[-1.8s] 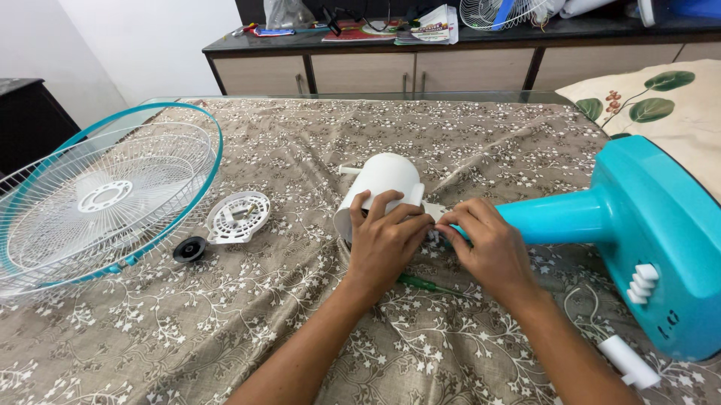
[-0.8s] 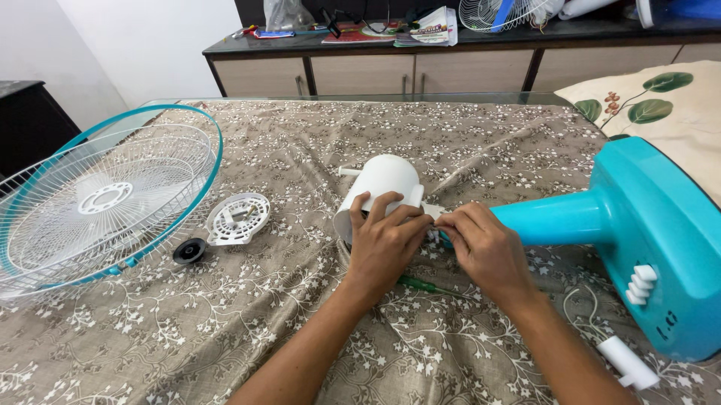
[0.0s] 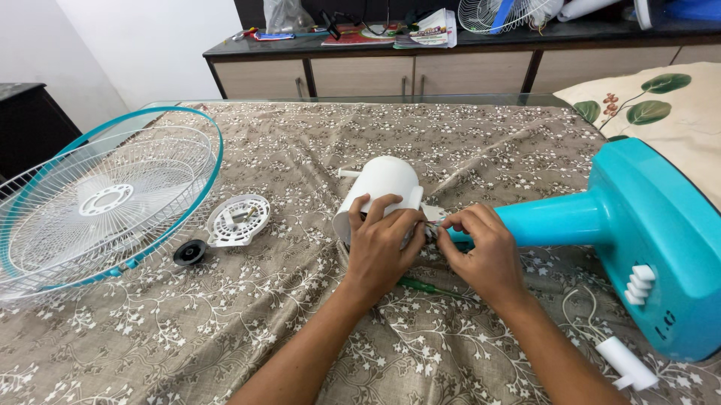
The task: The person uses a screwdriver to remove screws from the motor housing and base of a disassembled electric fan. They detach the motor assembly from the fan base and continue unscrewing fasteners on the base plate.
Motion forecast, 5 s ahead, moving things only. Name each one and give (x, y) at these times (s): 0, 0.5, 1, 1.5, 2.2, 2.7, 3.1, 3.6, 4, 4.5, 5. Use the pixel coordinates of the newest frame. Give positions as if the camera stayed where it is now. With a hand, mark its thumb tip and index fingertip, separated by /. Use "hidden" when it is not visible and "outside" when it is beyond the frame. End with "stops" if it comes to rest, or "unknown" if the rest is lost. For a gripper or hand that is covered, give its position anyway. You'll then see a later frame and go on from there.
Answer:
teal fan base with stand: (630, 233) (630, 233) (630, 233) (630, 233) (630, 233) (630, 233) (640, 232) (646, 226) (636, 224) (629, 225) (630, 223)
left hand: (423, 228)/(419, 221) (425, 225)/(423, 220) (412, 218)/(414, 216) (412, 231)/(419, 216) (417, 239)/(421, 224) (412, 248)/(422, 208) (393, 238)/(384, 186) (386, 226)/(370, 183) (384, 222)/(369, 183) (385, 221)/(357, 174) (349, 204)/(355, 178)
right hand: (442, 232)/(447, 225) (443, 228)/(450, 223) (425, 244)/(435, 216) (439, 241)/(433, 220) (435, 229)/(440, 222) (472, 212)/(471, 205) (483, 252)/(477, 207) (509, 224)/(510, 181) (519, 224)/(498, 183) (502, 235)/(494, 190) (508, 222)/(492, 187)

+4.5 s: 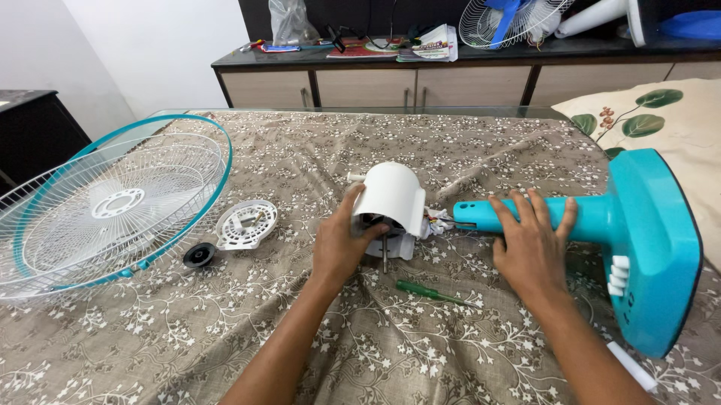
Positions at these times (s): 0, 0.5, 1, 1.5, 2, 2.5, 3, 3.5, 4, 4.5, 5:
teal fan base with stand: (622, 234) (622, 231) (594, 225) (584, 224) stops
white fan motor housing: (390, 205) (388, 204) (373, 204) stops
left hand: (388, 229)/(361, 183) (352, 211)/(359, 186) (335, 208)/(338, 188) (332, 213)/(339, 187) (329, 226)/(342, 186) (431, 245)/(425, 244) (424, 244)/(419, 238) (425, 242)/(419, 237) (425, 239)/(419, 235) (425, 242)/(419, 239) (427, 244)/(421, 241)
right hand: (501, 243)/(493, 200) (506, 231)/(491, 196) (495, 222)/(472, 194) (446, 234)/(446, 216) (431, 236)/(430, 228) (430, 234)/(431, 226) (432, 239)/(435, 232) (434, 239)/(432, 222) (434, 240)/(433, 225) stops

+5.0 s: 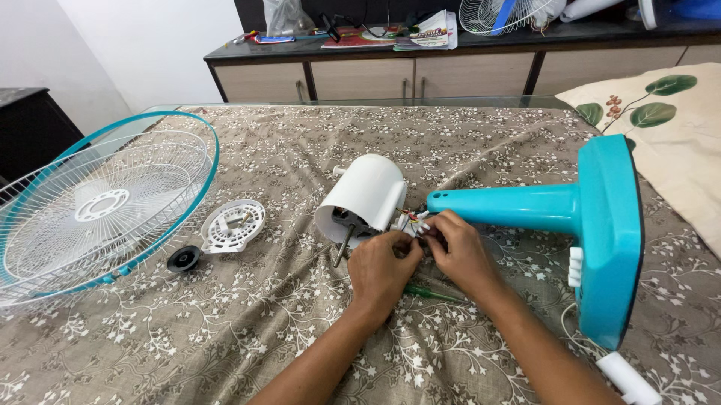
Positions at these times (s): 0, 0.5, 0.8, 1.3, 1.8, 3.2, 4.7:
teal fan base with stand: (582, 222) (582, 222) (582, 222) (582, 222) (555, 192) (477, 184) (479, 191)
white fan motor housing: (364, 199) (364, 199) (366, 201) (365, 200) (356, 191) (308, 179) (324, 186)
left hand: (417, 244)/(411, 241) (418, 242)/(405, 253) (369, 233)/(339, 187) (367, 242)/(335, 184) (346, 236)/(343, 183) (298, 210)/(293, 212) (299, 206)/(280, 170)
right hand: (427, 239)/(428, 226) (432, 237)/(430, 219) (437, 217)/(433, 203) (555, 258)/(660, 179) (558, 235)/(629, 183) (444, 234)/(508, 188) (334, 219)/(331, 232)

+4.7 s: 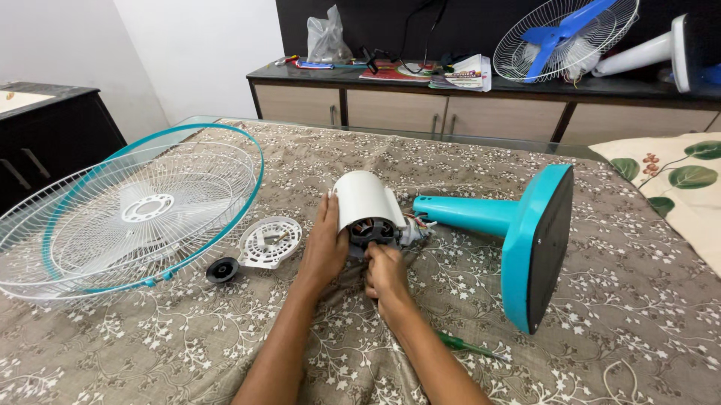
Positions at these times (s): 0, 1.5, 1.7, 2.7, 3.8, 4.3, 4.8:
white fan motor housing: (367, 210) (371, 215) (375, 214) (378, 216) (380, 202) (379, 205) (387, 211)
left hand: (342, 226)/(330, 191) (336, 228)/(335, 197) (342, 228)/(340, 194) (342, 236)/(344, 193) (349, 229)/(347, 198) (346, 230)/(341, 210) (361, 216)/(358, 213)
right hand: (373, 243)/(368, 255) (373, 247)/(361, 257) (373, 247)/(367, 259) (378, 249)/(369, 262) (374, 229)/(361, 235) (363, 246)/(373, 244) (474, 188)/(481, 185)

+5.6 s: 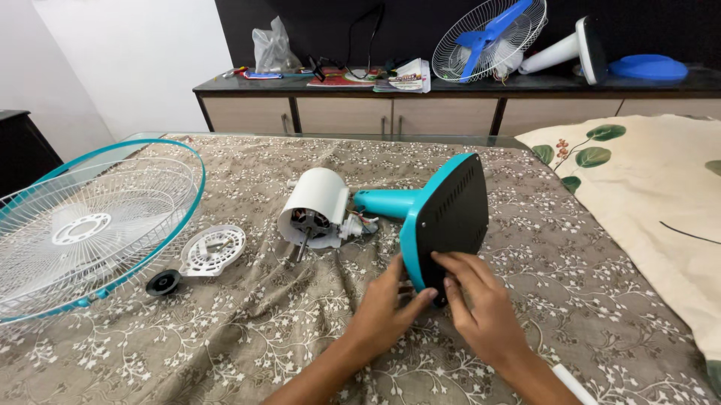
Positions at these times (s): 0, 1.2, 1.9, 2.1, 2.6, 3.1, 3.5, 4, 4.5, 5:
teal fan base with stand: (437, 219) (409, 231) stops
green-handled screwdriver: hidden (430, 302) (402, 316) stops
left hand: (434, 292)/(418, 255) (373, 265)/(363, 243) (376, 274)/(371, 255) (376, 273)/(371, 256) (377, 274)/(372, 255) (378, 273)/(371, 254) (378, 272)/(374, 259) stops
right hand: (447, 281)/(441, 259) (416, 305)/(432, 305) (401, 324)/(399, 304) (400, 325)/(397, 304) (400, 328)/(397, 305) (397, 323)/(394, 307) (396, 322)/(392, 299) stops

